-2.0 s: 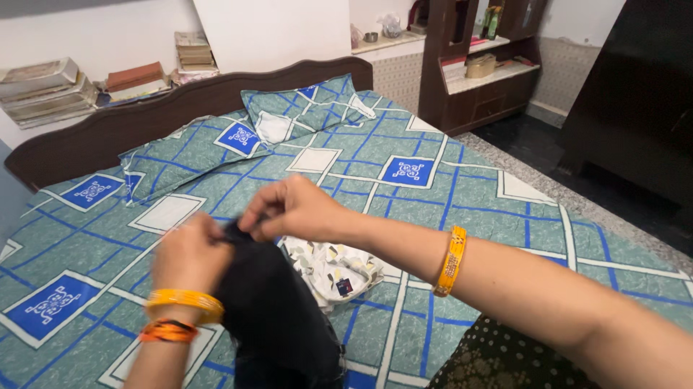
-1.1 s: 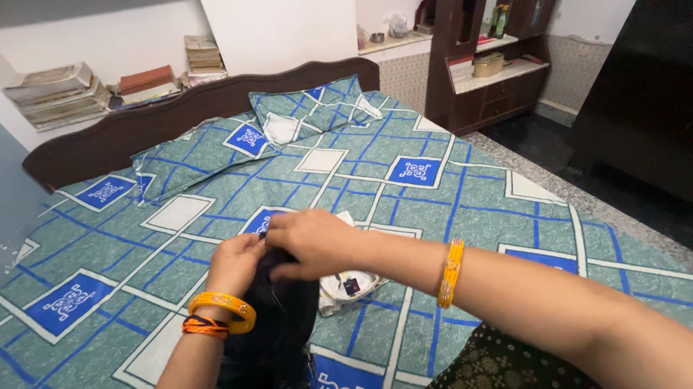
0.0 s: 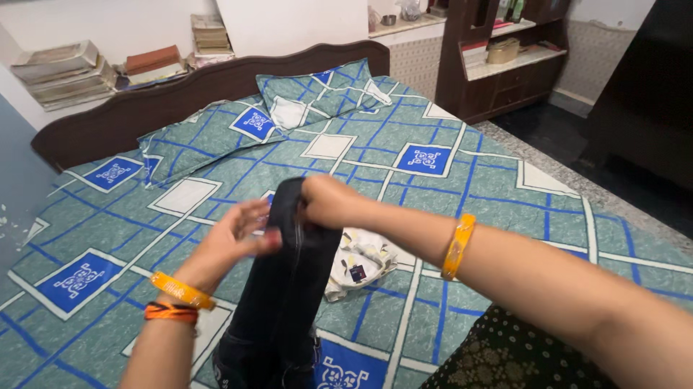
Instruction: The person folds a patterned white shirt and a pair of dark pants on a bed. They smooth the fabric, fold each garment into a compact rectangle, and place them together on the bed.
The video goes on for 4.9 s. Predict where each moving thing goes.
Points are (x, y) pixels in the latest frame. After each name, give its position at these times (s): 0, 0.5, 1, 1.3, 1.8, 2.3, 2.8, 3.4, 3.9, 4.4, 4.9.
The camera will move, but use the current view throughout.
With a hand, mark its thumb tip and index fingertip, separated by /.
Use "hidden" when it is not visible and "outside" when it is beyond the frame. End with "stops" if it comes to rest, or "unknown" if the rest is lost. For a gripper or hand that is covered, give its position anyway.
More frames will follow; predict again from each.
dark pants: (281, 283) (245, 238) (283, 275) (275, 278) (276, 278) (270, 283) (296, 276) (290, 285) (268, 284) (262, 276) (308, 286)
left hand: (274, 242)/(266, 205) (177, 222)/(172, 213) (305, 222)/(276, 215) (265, 212)/(256, 215) (279, 221)/(260, 202) (272, 211)/(261, 193) (286, 221)/(280, 219) (274, 225)/(266, 227) (245, 207)/(248, 216) (205, 193)/(214, 205) (307, 228)/(301, 240)
right hand: (303, 218)/(305, 211) (331, 117)/(339, 112) (283, 195)/(285, 180) (285, 213)/(262, 202) (292, 215)/(286, 206) (295, 204)/(308, 209) (294, 204)/(304, 210) (277, 191)/(286, 202) (293, 253)/(281, 201) (319, 217)/(319, 199) (317, 224)/(309, 200)

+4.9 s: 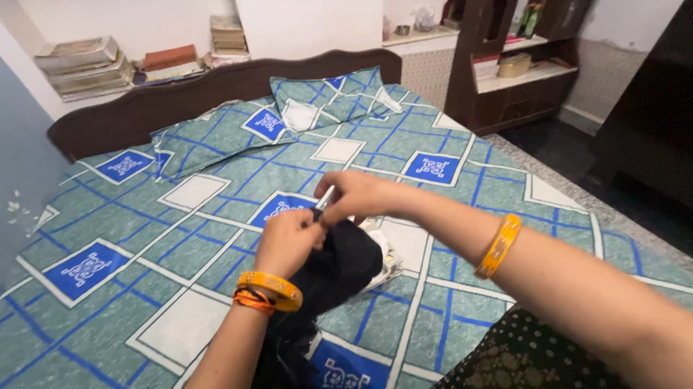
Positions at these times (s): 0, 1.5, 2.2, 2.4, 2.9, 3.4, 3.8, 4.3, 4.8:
dark pants: (323, 281) (328, 247) (314, 240) (311, 245) (308, 248) (290, 236) (328, 267) (289, 273) (308, 267)
left hand: (326, 223)/(318, 236) (323, 219)/(324, 187) (305, 211)/(318, 175) (299, 203)/(313, 171) (294, 232)/(283, 191) (226, 250)/(229, 229) (334, 224)/(318, 221) (256, 224)/(241, 216) (292, 229)/(297, 207)
right hand: (335, 221)/(327, 197) (348, 226)/(356, 216) (335, 213)/(331, 206) (335, 206)/(327, 193) (335, 201)/(350, 197) (385, 159)/(386, 145) (332, 211)/(331, 202) (314, 260)/(309, 256) (316, 243)/(316, 225)

